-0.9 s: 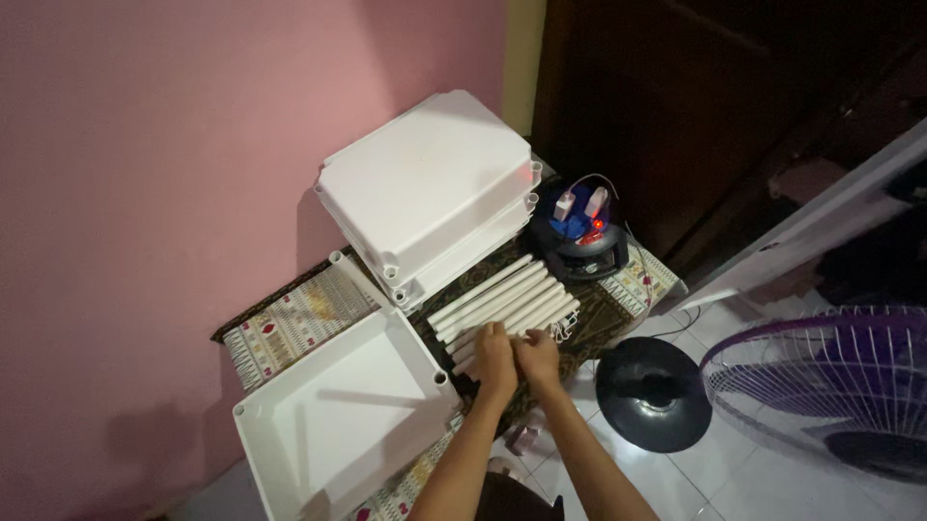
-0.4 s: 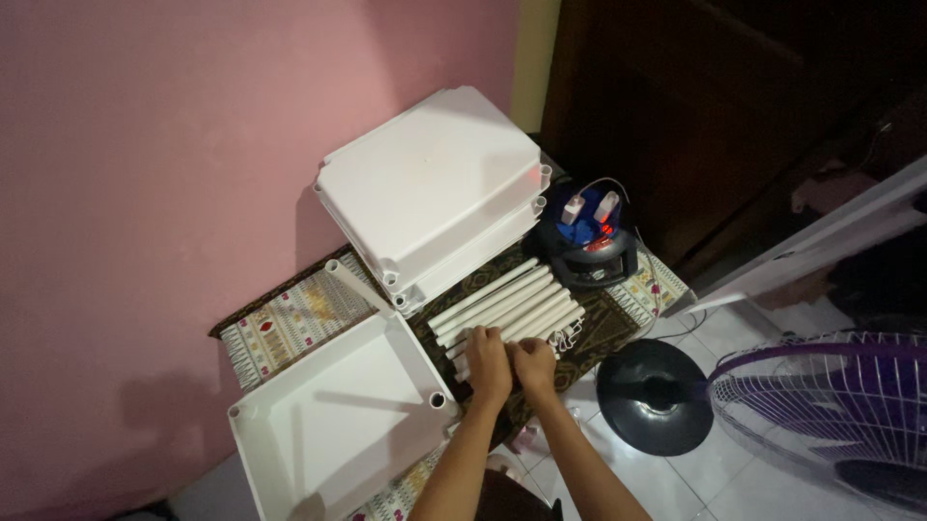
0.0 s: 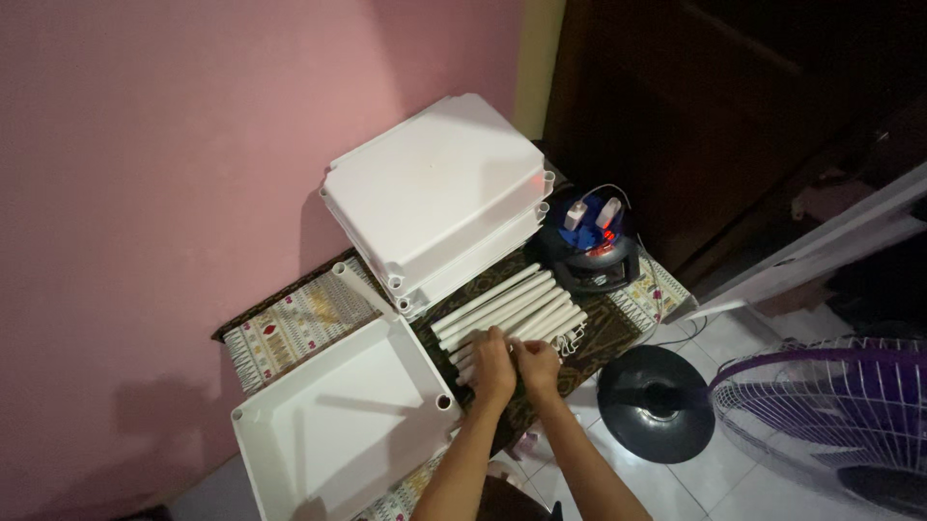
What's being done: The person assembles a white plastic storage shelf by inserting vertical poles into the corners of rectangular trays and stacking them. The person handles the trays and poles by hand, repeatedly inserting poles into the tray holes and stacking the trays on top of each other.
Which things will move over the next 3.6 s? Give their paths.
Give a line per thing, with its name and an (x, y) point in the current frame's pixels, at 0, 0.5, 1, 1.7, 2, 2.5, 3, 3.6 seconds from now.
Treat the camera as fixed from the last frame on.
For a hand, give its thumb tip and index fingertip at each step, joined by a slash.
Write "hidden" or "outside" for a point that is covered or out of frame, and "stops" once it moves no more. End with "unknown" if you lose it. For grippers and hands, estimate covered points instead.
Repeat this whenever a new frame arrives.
white plastic pole: (532, 323) (545, 306) (572, 230) (390, 251) (212, 309) (118, 401) (186, 388) (195, 397)
left hand: (506, 345)/(500, 337) (513, 343)/(514, 323) (527, 287)/(525, 271) (351, 351)/(349, 328) (205, 410)/(199, 391) (124, 437)/(123, 426) (194, 408)/(182, 401) (204, 410)/(193, 409)
right hand: (517, 339)/(523, 346) (526, 321)/(525, 328) (537, 269)/(541, 262) (351, 333)/(360, 291) (192, 396)/(200, 371) (129, 426)/(118, 406) (202, 401)/(183, 393) (204, 405)/(187, 403)

